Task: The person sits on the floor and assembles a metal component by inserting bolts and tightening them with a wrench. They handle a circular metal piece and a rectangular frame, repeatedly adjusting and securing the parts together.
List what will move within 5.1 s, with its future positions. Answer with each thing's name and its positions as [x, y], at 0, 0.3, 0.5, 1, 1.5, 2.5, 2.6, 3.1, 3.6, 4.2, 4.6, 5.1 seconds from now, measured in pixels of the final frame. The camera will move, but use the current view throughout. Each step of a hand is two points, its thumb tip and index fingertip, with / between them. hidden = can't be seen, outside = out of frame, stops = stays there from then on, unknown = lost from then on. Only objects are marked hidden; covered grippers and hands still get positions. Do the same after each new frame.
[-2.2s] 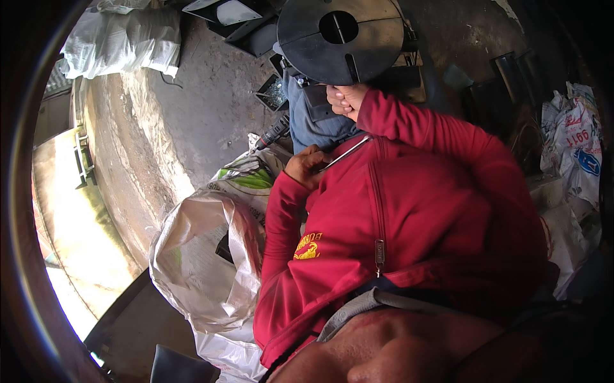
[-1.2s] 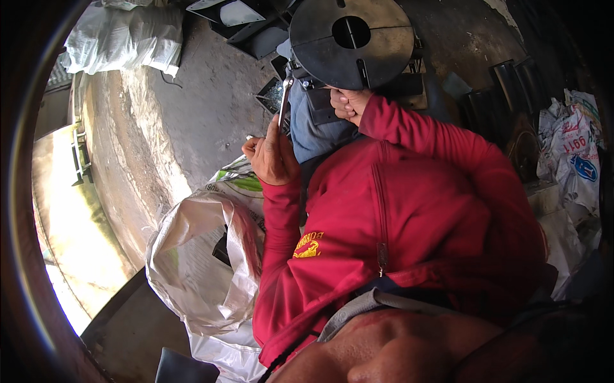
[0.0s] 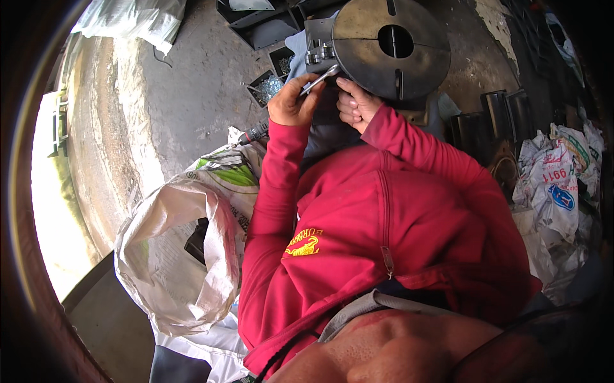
silver combination wrench: [315, 83] [312, 87] [312, 87] [301, 84] [301, 87] [300, 92] [307, 93] [317, 95] [307, 96] [309, 95] [305, 105] [311, 94]
left hand: [319, 89]/[314, 78] [319, 89]/[312, 83] [320, 86]/[309, 82] [321, 85]/[304, 86] [320, 91]/[312, 82] [300, 104]/[294, 89] [311, 94]/[309, 80] [318, 95]/[312, 87] [296, 117]/[298, 94] [301, 111]/[302, 90] [299, 112]/[300, 100] [322, 90]/[312, 87]

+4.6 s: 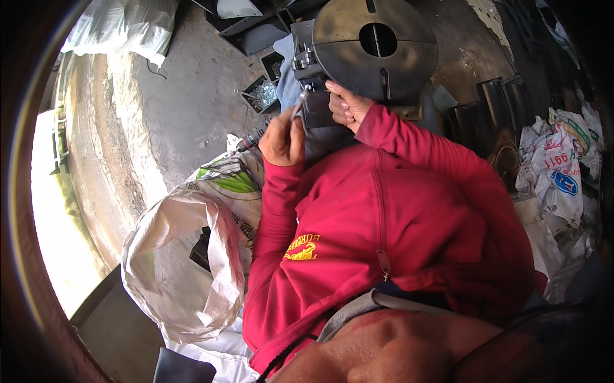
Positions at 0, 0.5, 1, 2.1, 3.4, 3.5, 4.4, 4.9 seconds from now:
silver combination wrench: [296, 109] [302, 97] [292, 92] [305, 84] [309, 89] [307, 88] [306, 91] [278, 97]
left hand: [291, 117]/[291, 105] [313, 93]/[302, 91] [300, 101]/[287, 87] [314, 89]/[302, 86] [313, 86]/[301, 85] [313, 89]/[299, 85] [298, 109]/[296, 84] [280, 118]/[272, 90]

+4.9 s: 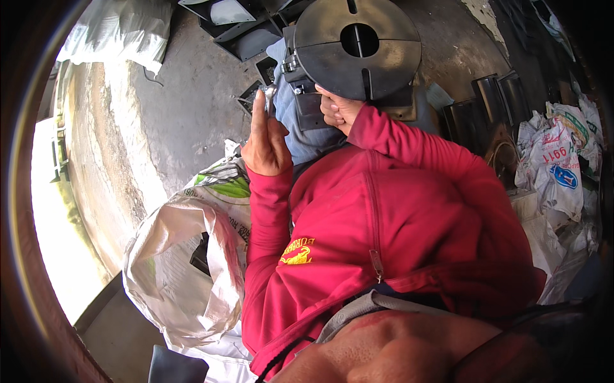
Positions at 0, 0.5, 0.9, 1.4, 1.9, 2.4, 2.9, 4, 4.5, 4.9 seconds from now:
silver combination wrench: [269, 103] [290, 94] [284, 85] [264, 98] [269, 99] [275, 93] [298, 48] [303, 39] [268, 42] [273, 93]
left hand: [272, 124]/[262, 97] [299, 102]/[287, 89] [293, 90]/[289, 83] [268, 107]/[277, 100] [270, 111]/[271, 96] [292, 99]/[281, 87] [313, 80]/[299, 38] [317, 72]/[310, 32] [285, 71]/[274, 36] [278, 115]/[269, 88]
right hand: [319, 86]/[327, 96] [321, 85]/[331, 95] [321, 83]/[331, 93] [324, 77]/[340, 98] [323, 77]/[342, 98] [326, 75]/[345, 100] [323, 77]/[331, 94] [327, 71]/[347, 97] [324, 72]/[344, 97] [324, 76]/[334, 92]

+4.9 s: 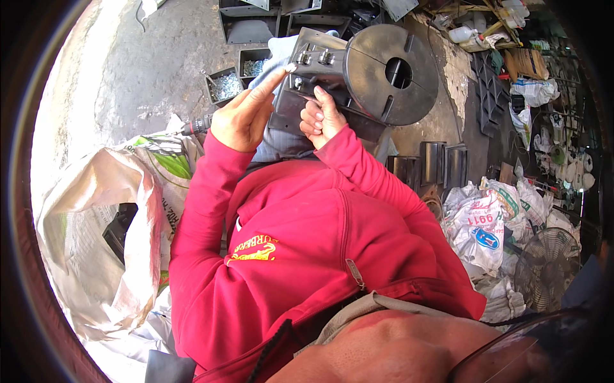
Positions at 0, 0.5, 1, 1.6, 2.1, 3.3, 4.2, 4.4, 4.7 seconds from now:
black metal frame assembly with round slotted disc: [357, 80] [358, 81] [359, 81] [354, 81] [353, 81] [343, 85] [342, 85] [343, 83] [341, 79]
silver combination wrench: [278, 79] [287, 91] [292, 76] [287, 79] [280, 81] [272, 89] [265, 86] [268, 84] [270, 84]
left hand: [269, 101]/[281, 72] [270, 105]/[290, 82] [297, 91]/[291, 80] [295, 91]/[288, 79] [293, 89]/[289, 79] [284, 87]/[281, 81] [282, 90]/[276, 80] [283, 89]/[276, 80] [277, 86]/[274, 80]
right hand: [319, 88]/[319, 106] [319, 86]/[324, 115] [319, 86]/[324, 113] [317, 90]/[317, 109] [313, 90]/[314, 104] [317, 90]/[304, 112] [311, 89]/[300, 108] [313, 89]/[301, 107] [307, 92]/[299, 104]

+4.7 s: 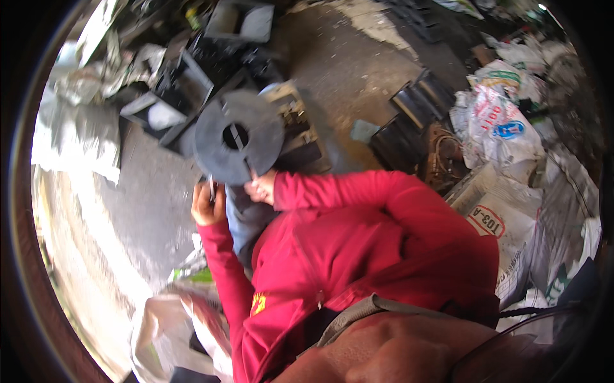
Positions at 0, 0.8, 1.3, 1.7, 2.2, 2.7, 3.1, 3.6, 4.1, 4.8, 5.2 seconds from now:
silver combination wrench: [211, 190] [232, 214] [251, 211] [251, 200] [253, 195] [228, 215] [252, 197] [230, 211] [252, 195] [232, 213] [251, 191]
left hand: [217, 187]/[212, 185] [227, 217]/[229, 201] [254, 215]/[236, 203] [256, 202]/[245, 198] [254, 194]/[243, 194] [224, 209]/[221, 200] [239, 191]/[252, 195] [227, 197]/[234, 203] [239, 187]/[251, 189] [227, 195]/[235, 203] [233, 182]/[248, 182]
right hand: [243, 167]/[246, 179] [240, 166]/[255, 174] [239, 166]/[256, 177] [240, 166]/[262, 182] [241, 167]/[264, 183] [240, 169]/[252, 174] [241, 166]/[261, 181] [240, 169]/[251, 175] [245, 165]/[258, 182] [246, 164]/[246, 180] [240, 165]/[248, 182]

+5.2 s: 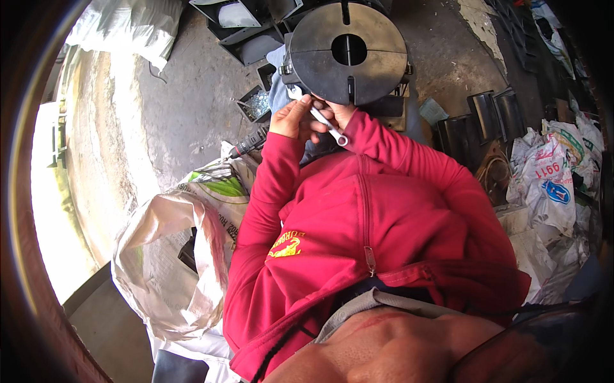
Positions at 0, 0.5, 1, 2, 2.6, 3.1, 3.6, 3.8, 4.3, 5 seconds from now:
black metal frame assembly with round slotted disc: [347, 67] [348, 69] [345, 69] [343, 71] [337, 72] [338, 72] [329, 79] stops
silver combination wrench: [319, 116] [306, 127] [283, 121] [270, 123] [317, 137] hidden hidden hidden hidden hidden
second metal wrench: hidden hidden hidden hidden [384, 139] [403, 71] [396, 74] [390, 70] stops
left hand: [303, 99]/[318, 106] [299, 108]/[306, 116] [289, 102]/[294, 111] [290, 99]/[289, 112] [337, 138]/[337, 133] [285, 112]/[274, 68] [271, 106]/[270, 69] [270, 106]/[271, 71] [270, 106]/[274, 77] [276, 104]/[275, 80]
right hand: [318, 85]/[318, 106] [320, 89]/[324, 108] [320, 89]/[322, 105] [318, 95]/[320, 107] [376, 112]/[355, 117] [395, 103]/[395, 39] [389, 102]/[384, 48] [386, 101]/[382, 49] stops

